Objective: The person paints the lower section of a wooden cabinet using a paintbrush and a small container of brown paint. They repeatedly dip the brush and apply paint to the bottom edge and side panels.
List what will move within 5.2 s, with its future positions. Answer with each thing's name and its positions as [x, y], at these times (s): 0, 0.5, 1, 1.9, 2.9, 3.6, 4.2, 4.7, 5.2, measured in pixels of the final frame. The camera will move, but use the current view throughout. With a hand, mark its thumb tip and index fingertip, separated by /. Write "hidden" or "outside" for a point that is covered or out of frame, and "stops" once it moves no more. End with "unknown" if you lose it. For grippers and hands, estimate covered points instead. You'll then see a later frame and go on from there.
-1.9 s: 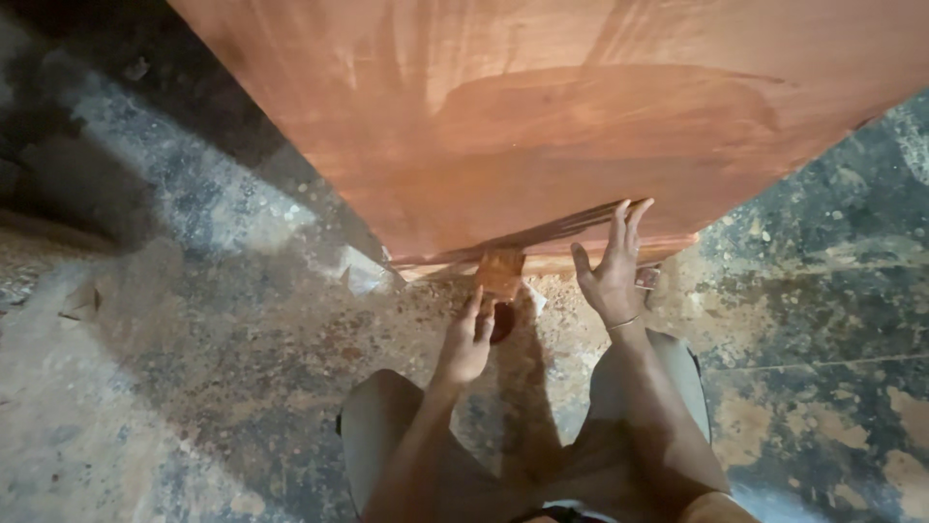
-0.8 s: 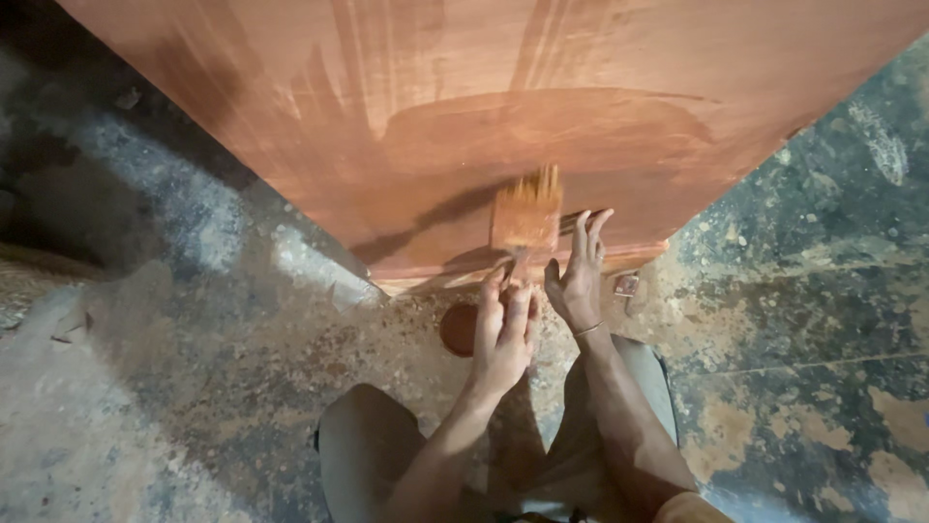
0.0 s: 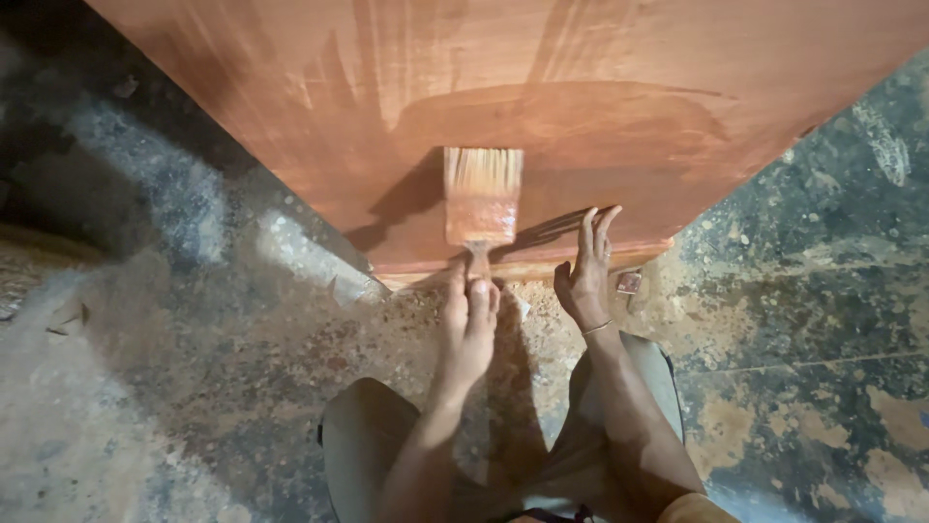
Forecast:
wide flat paintbrush: [480, 221] [473, 267] [448, 289] [389, 288] [394, 238] [456, 272] [501, 280] [485, 210] [475, 259]
left hand: [479, 289]/[479, 257] [473, 302]/[480, 295] [446, 315]/[453, 308] [397, 310]/[401, 314] [389, 307]/[394, 279] [456, 312]/[466, 303] [491, 313]/[499, 301] [468, 299]/[476, 280] [473, 315]/[478, 298]
right hand: [568, 266]/[595, 208] [567, 266]/[590, 209] [564, 267]/[592, 209] [563, 264]/[595, 209] [559, 267]/[592, 209] [557, 266]/[589, 210] [554, 268]/[583, 215] [551, 267]/[585, 212] [496, 302]/[493, 283]

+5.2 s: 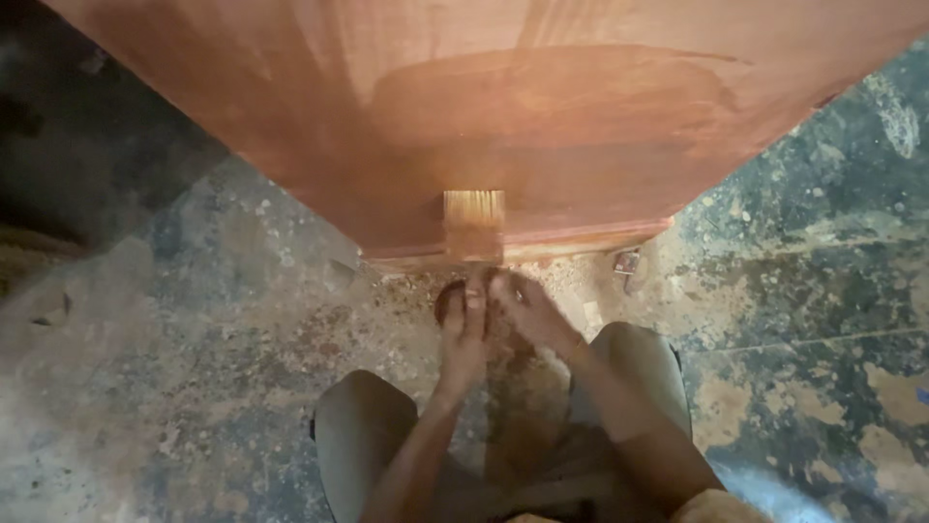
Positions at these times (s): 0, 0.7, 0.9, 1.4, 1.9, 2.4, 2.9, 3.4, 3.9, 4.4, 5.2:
wide flat paintbrush: [473, 240] [702, 197] [577, 225] [778, 205] [677, 208] [495, 269] [610, 248] [488, 324] [482, 315] [481, 301] [409, 112]
left hand: [472, 298]/[477, 280] [389, 259]/[373, 234] [419, 260]/[390, 232] [409, 261]/[385, 238] [405, 260]/[386, 237] [402, 260]/[382, 238] [406, 264]/[389, 239] [402, 273]/[378, 248] [398, 278]/[371, 248] [354, 280]/[329, 251] outside
right hand: [495, 284]/[492, 264] [649, 254]/[693, 219] [574, 293]/[582, 241] [724, 256]/[761, 223] [669, 270]/[674, 247] [530, 316]/[538, 281] [597, 285]/[598, 273] [513, 356]/[504, 328] [493, 331]/[493, 324] [486, 306]/[480, 297] [543, 239]/[497, 170]

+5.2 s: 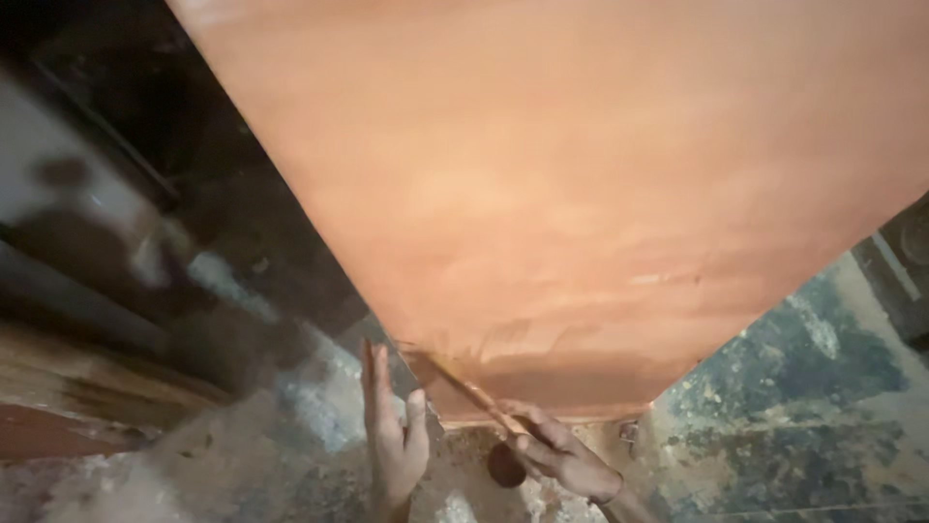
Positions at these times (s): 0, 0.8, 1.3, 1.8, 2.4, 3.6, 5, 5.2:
wide flat paintbrush: [472, 389] [840, 278] [651, 272] [592, 303] [833, 298] [504, 352] [524, 193] [482, 296]
left hand: [415, 389]/[379, 348] [405, 271]/[319, 162] [433, 267]/[356, 152] [432, 266]/[363, 161] [398, 283]/[347, 208] [389, 286]/[362, 229] [391, 282]/[394, 225] [379, 288]/[390, 235]
right hand: [518, 440]/[502, 408] [801, 396]/[819, 341] [699, 367]/[683, 313] [598, 372]/[584, 340] [820, 360]/[834, 331] [535, 413]/[519, 385] [585, 372]/[590, 265] [503, 390]/[509, 335]

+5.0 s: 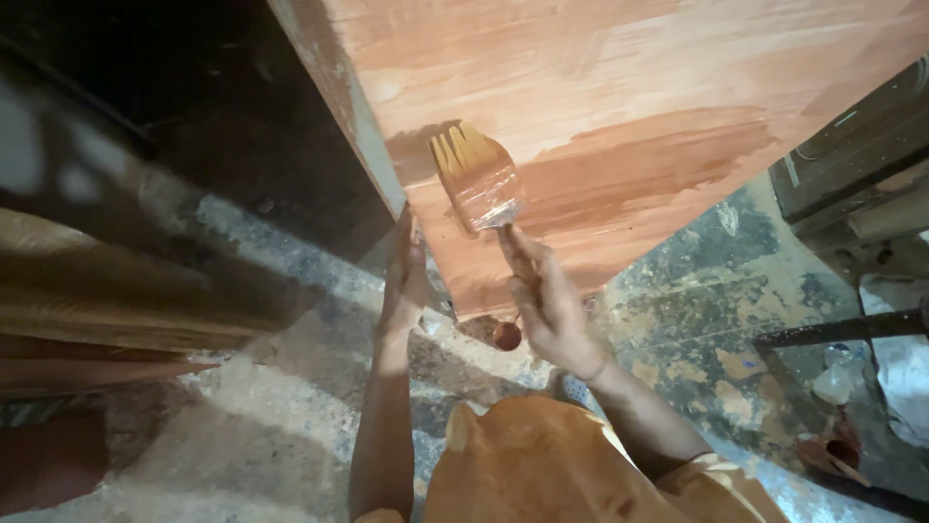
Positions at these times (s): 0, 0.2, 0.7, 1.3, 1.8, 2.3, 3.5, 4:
wide flat paintbrush: [485, 199] [465, 245] [478, 231] [483, 314] [597, 168] [513, 296] [493, 176] [495, 301]
left hand: [415, 246]/[410, 208] [406, 249]/[405, 212] [409, 249]/[409, 213] [405, 248]/[410, 213] [414, 252]/[434, 212] [414, 253]/[415, 221] [415, 248]/[423, 219] [406, 258]/[413, 219]
right hand: [518, 288]/[517, 237] [481, 305]/[484, 270] [516, 288]/[504, 240] [486, 323]/[485, 294] [612, 288]/[622, 226] [524, 314]/[521, 294] [539, 279]/[530, 237] [491, 341]/[502, 299]

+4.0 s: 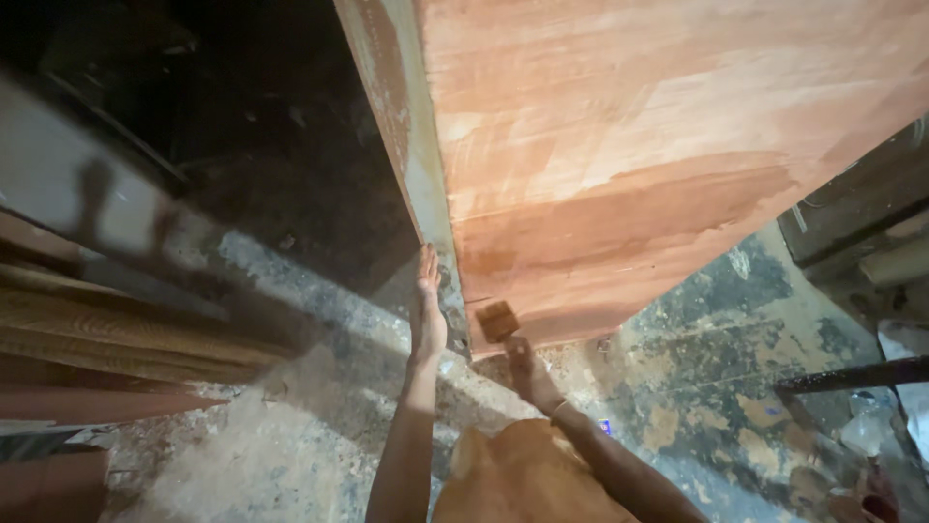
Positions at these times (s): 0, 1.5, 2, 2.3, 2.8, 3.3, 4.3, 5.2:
wide flat paintbrush: [501, 327] [561, 221] [546, 269] [604, 189] [533, 287] [525, 246] [507, 306] [543, 275]
left hand: [419, 283]/[424, 248] [451, 285]/[435, 251] [442, 284]/[423, 252] [441, 286]/[424, 253] [438, 288]/[415, 254] [434, 282]/[415, 255] [429, 285]/[407, 257] [410, 294]/[384, 267]
right hand: [497, 367]/[508, 325] [564, 287]/[573, 250] [562, 313]/[559, 284] [612, 275]/[621, 234] [552, 319]/[547, 302] [535, 303]/[540, 276] [523, 346]/[519, 333] [569, 317]/[559, 297]

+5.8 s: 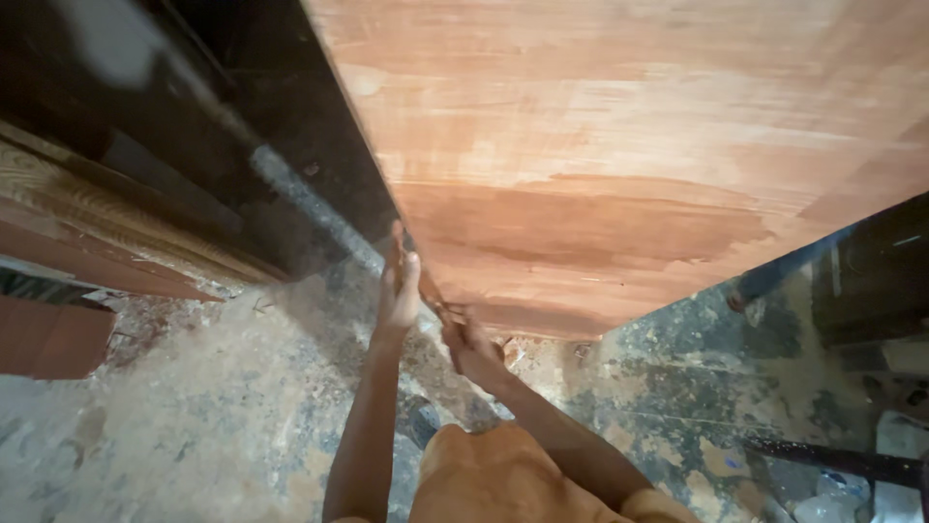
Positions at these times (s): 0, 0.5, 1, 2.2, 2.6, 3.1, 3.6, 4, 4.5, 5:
wide flat paintbrush: [433, 296] [684, 312] [465, 295] [832, 295] [682, 314] [889, 257] [798, 288] [801, 272] [837, 266] [716, 324]
left hand: [412, 252]/[396, 220] [427, 257]/[417, 227] [454, 251]/[441, 221] [552, 243]/[525, 194] [579, 247]/[550, 195] [658, 248]/[642, 191] [657, 254]/[638, 195] [655, 253]/[640, 194] [656, 255]/[640, 194] [663, 254]/[650, 192]
right hand: [459, 322]/[448, 310] [652, 343]/[674, 319] [500, 333]/[490, 312] [797, 331]/[817, 314] [686, 354]/[700, 331] [859, 332]/[879, 313] [795, 345]/[813, 324] [785, 333]/[812, 313] [838, 344]/[848, 316] [713, 360]/[733, 338]

